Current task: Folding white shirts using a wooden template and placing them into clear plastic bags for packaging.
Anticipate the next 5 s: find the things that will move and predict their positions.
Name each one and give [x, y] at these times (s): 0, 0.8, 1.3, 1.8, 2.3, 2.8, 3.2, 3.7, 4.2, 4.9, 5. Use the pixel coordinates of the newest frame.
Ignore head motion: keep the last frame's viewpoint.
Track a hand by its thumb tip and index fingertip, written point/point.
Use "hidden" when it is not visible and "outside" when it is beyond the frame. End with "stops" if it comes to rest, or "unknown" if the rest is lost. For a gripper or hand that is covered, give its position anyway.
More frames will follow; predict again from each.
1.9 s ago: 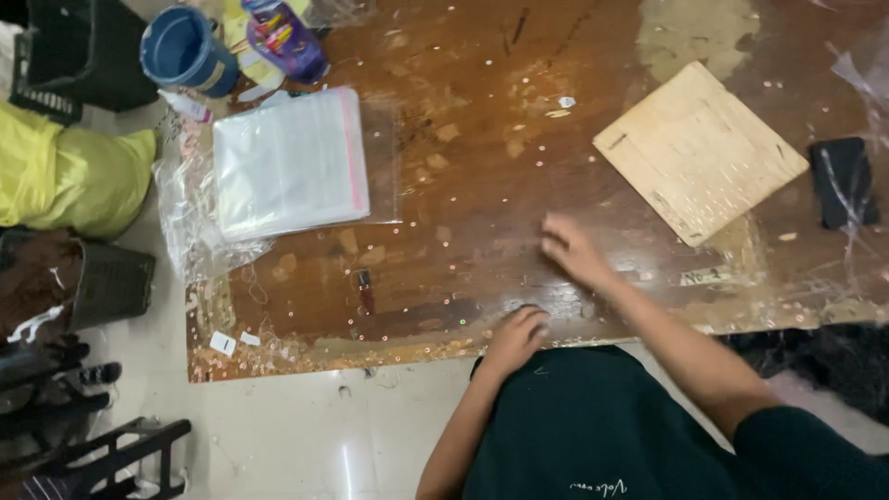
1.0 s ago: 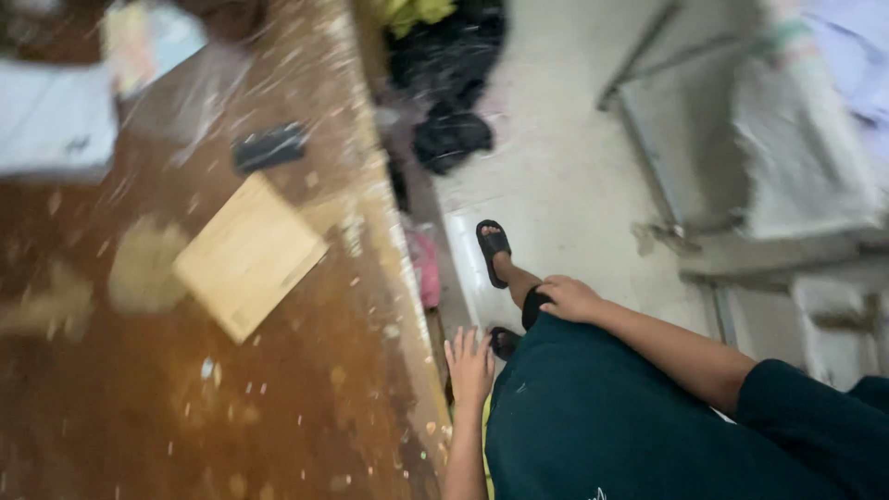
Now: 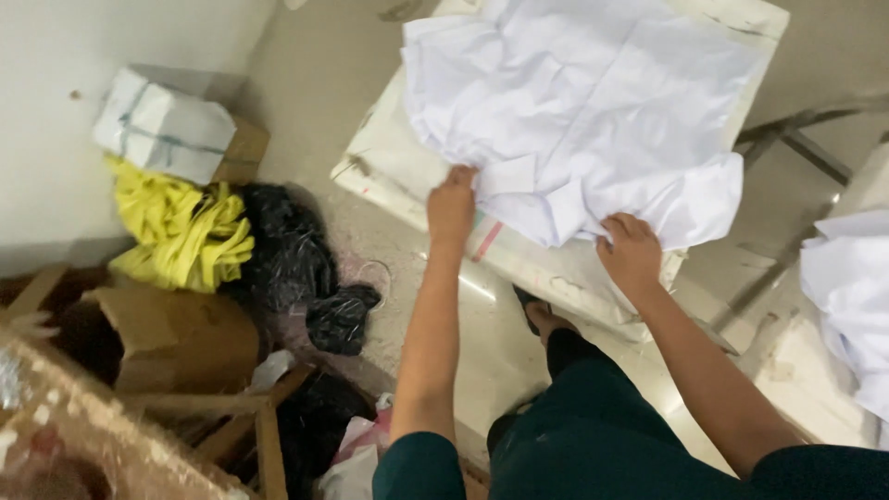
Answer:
white collared shirt: [576, 118] [523, 136] outside outside outside outside outside outside outside stops
left hand: [464, 187]/[473, 173] [389, 195]/[388, 180] outside outside outside outside outside outside outside outside outside
right hand: [603, 237]/[605, 224] [531, 300]/[524, 291] outside/[410, 499] outside outside outside outside outside outside unknown

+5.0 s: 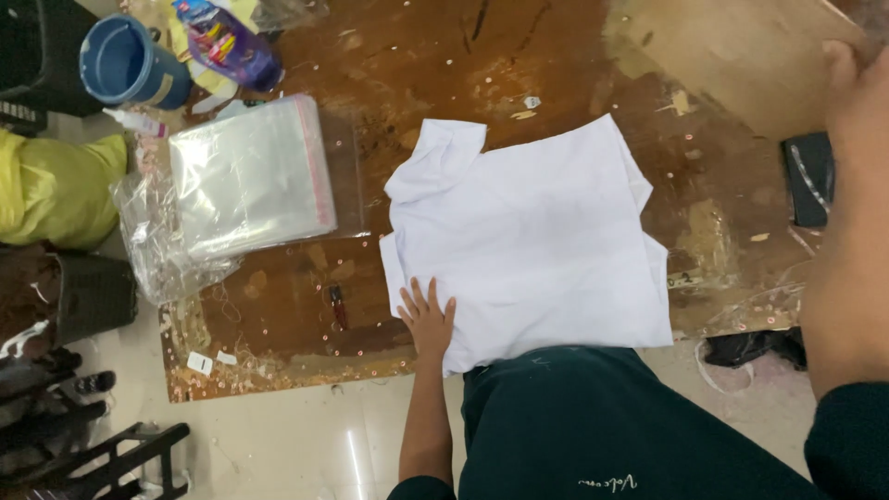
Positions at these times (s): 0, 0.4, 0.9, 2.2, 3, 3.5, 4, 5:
white collared shirt: [528, 243] [528, 243] [528, 243] [534, 250] [528, 234] [519, 225] [525, 226] [523, 254]
wooden template board: [750, 49] [476, 277] [410, 283] [372, 263] stops
left hand: [451, 301]/[432, 280] [378, 330]/[382, 316] [379, 325]/[349, 308] [456, 379]/[451, 356] [461, 325]/[463, 307] [421, 260]/[416, 252] [414, 167]/[397, 161] [416, 260]/[410, 247]
right hand: [820, 44]/outside [489, 224]/[479, 211] [438, 263]/[430, 240] [630, 335]/[638, 347] [541, 332]/[540, 307] [623, 254]/[638, 231] [559, 133]/[559, 116] [479, 244]/[479, 224]

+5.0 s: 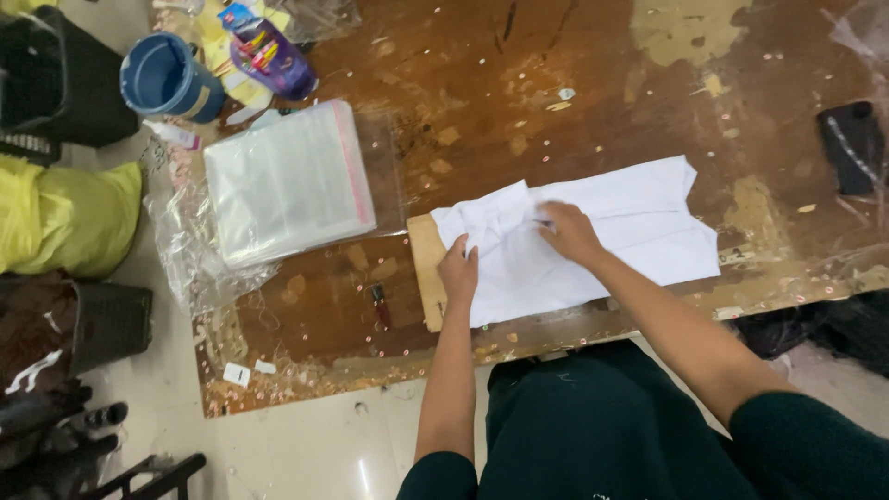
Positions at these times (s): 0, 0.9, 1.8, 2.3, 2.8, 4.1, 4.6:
white collared shirt: [576, 239] [569, 230] [586, 232] [576, 220] [569, 223] [467, 241] [468, 237]
wooden template board: [428, 271] [428, 271] [428, 271] [428, 271] [428, 271] [397, 231] [398, 219]
left hand: [475, 248]/[467, 235] [496, 284]/[500, 268] [569, 270]/[551, 252] [698, 300]/[693, 260] [691, 295]/[687, 261] [417, 281]/[427, 290] [421, 283]/[416, 289]
right hand: [542, 226]/[539, 206] [559, 273]/[544, 254] [687, 212]/[691, 185] [695, 170]/[695, 150] [685, 177]/[687, 177] [439, 184]/[436, 172] [453, 195]/[462, 175]

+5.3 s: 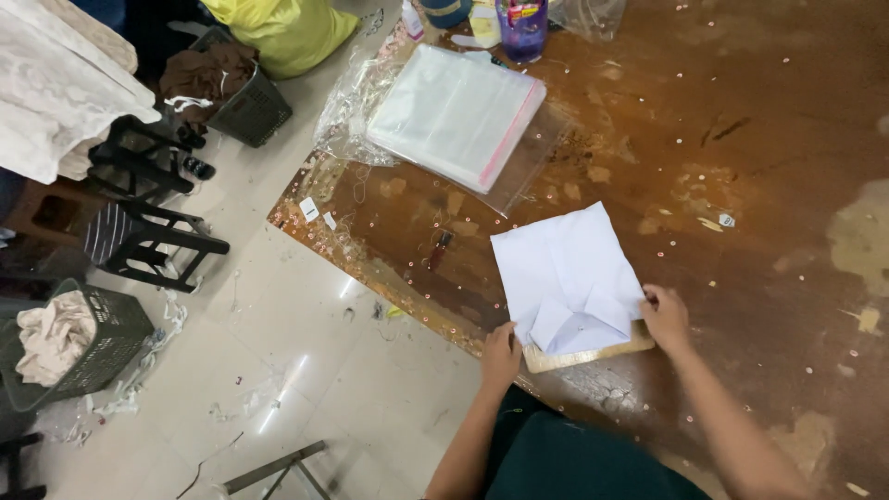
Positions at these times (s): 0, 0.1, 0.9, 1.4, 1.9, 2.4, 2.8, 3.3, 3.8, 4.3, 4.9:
white collared shirt: [567, 278] [566, 279] [570, 278] [575, 270] [574, 269] [544, 300] [562, 330] [586, 312] [579, 293] [607, 302] [656, 371]
wooden template board: [586, 351] [587, 355] [592, 352] [620, 345] [761, 396] [723, 264] stops
clear plastic bag: [531, 160] [531, 160] [531, 160] [531, 160] [531, 160] [531, 160] [531, 160] [531, 160] [528, 160] [550, 220] [516, 291]
left hand: [518, 342]/[515, 328] [520, 334]/[510, 321] [514, 317]/[499, 306] [522, 307]/[510, 304] [540, 316]/[539, 320] [511, 340]/[503, 346] [519, 341]/[503, 329] [590, 348]/[593, 333] [498, 231]/[506, 216] [522, 262]/[535, 257] [576, 349]/[577, 329]
right hand: [638, 304]/[637, 292] [631, 307]/[640, 297] [644, 353]/[637, 355] [625, 360]/[623, 366] [773, 479]/[766, 488] [599, 283]/[618, 276] [606, 324]/[615, 314] [575, 308]/[582, 316] [571, 294]/[582, 310] [602, 304]/[612, 325] [650, 368]/[663, 385]

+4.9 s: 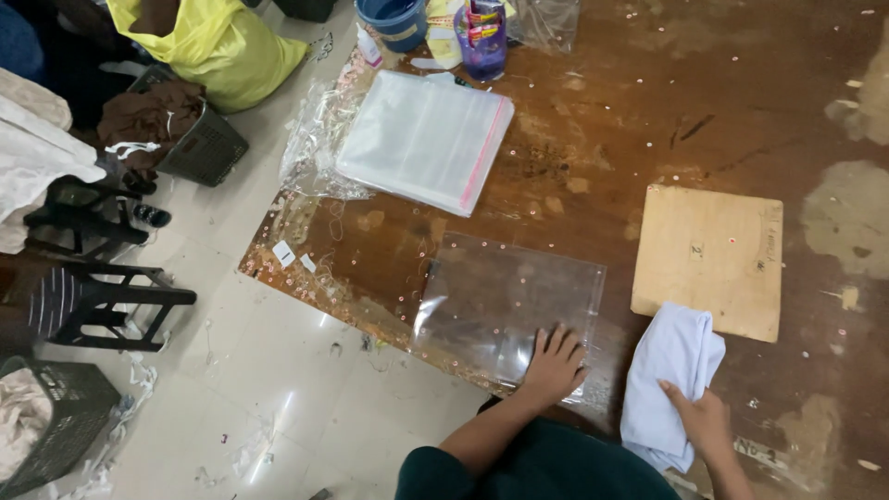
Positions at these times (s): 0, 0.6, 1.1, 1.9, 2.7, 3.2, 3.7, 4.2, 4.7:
white collared shirt: [670, 382] [704, 388] [627, 390] [585, 298] [597, 306] [596, 304] [605, 318] stops
clear plastic bag: [511, 312] [510, 311] [550, 315] [596, 323] [604, 331] [605, 331] [606, 325] [609, 333] [612, 324]
left hand: [586, 371]/[583, 348] [585, 327]/[589, 308] [597, 376]/[619, 370] [652, 413]/[672, 398] [649, 412]/[668, 401] [653, 409]/[671, 396] [653, 412]/[660, 381] [587, 363]/[577, 338] [569, 336]/[560, 325]
right hand: [664, 381]/[678, 395] [681, 399]/[708, 412] [627, 396]/[628, 385] [581, 319]/[591, 320] [596, 325]/[606, 326] [595, 324]/[605, 321] [599, 330]/[631, 305] [559, 383]/[554, 353] [644, 352]/[671, 333]

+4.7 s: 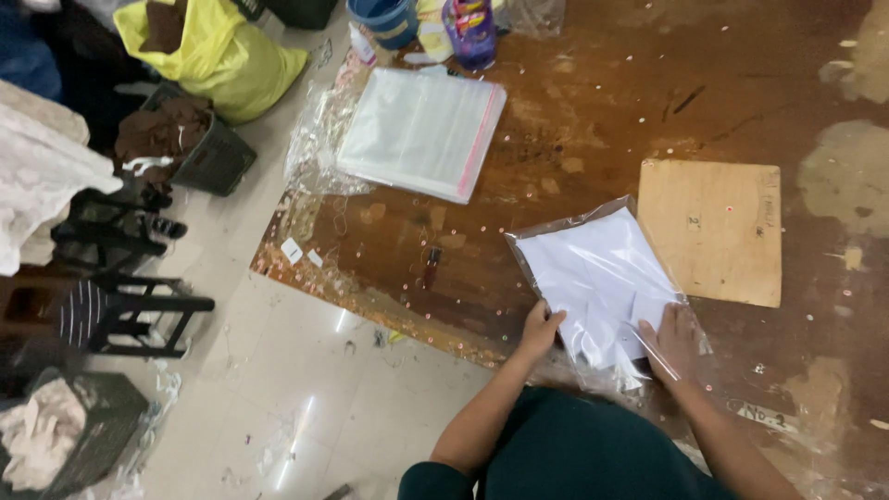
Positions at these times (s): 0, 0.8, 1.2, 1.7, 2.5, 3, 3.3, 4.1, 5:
white collared shirt: [600, 289] [579, 253] [568, 243] [568, 243] [568, 243] [568, 243] [568, 243] [569, 248] [577, 263]
clear plastic bag: [606, 296] [582, 263] [573, 242] [576, 255] [574, 258] [571, 262] [572, 263] [564, 252] [572, 270]
left hand: [564, 310]/[556, 302] [567, 351]/[540, 308] [531, 329]/[513, 310] [535, 342]/[537, 334] [535, 330]/[536, 333] [512, 325]/[516, 328] [503, 338]/[511, 313] [513, 325]/[509, 327] [556, 340]/[556, 311]
right hand: [639, 322]/[666, 303] [625, 337]/[633, 321] [621, 333]/[633, 313] [546, 349]/[537, 343] [542, 359]/[542, 357] [778, 352]/[782, 349] [669, 327]/[675, 314] [633, 330]/[628, 326] [574, 347]/[567, 323]

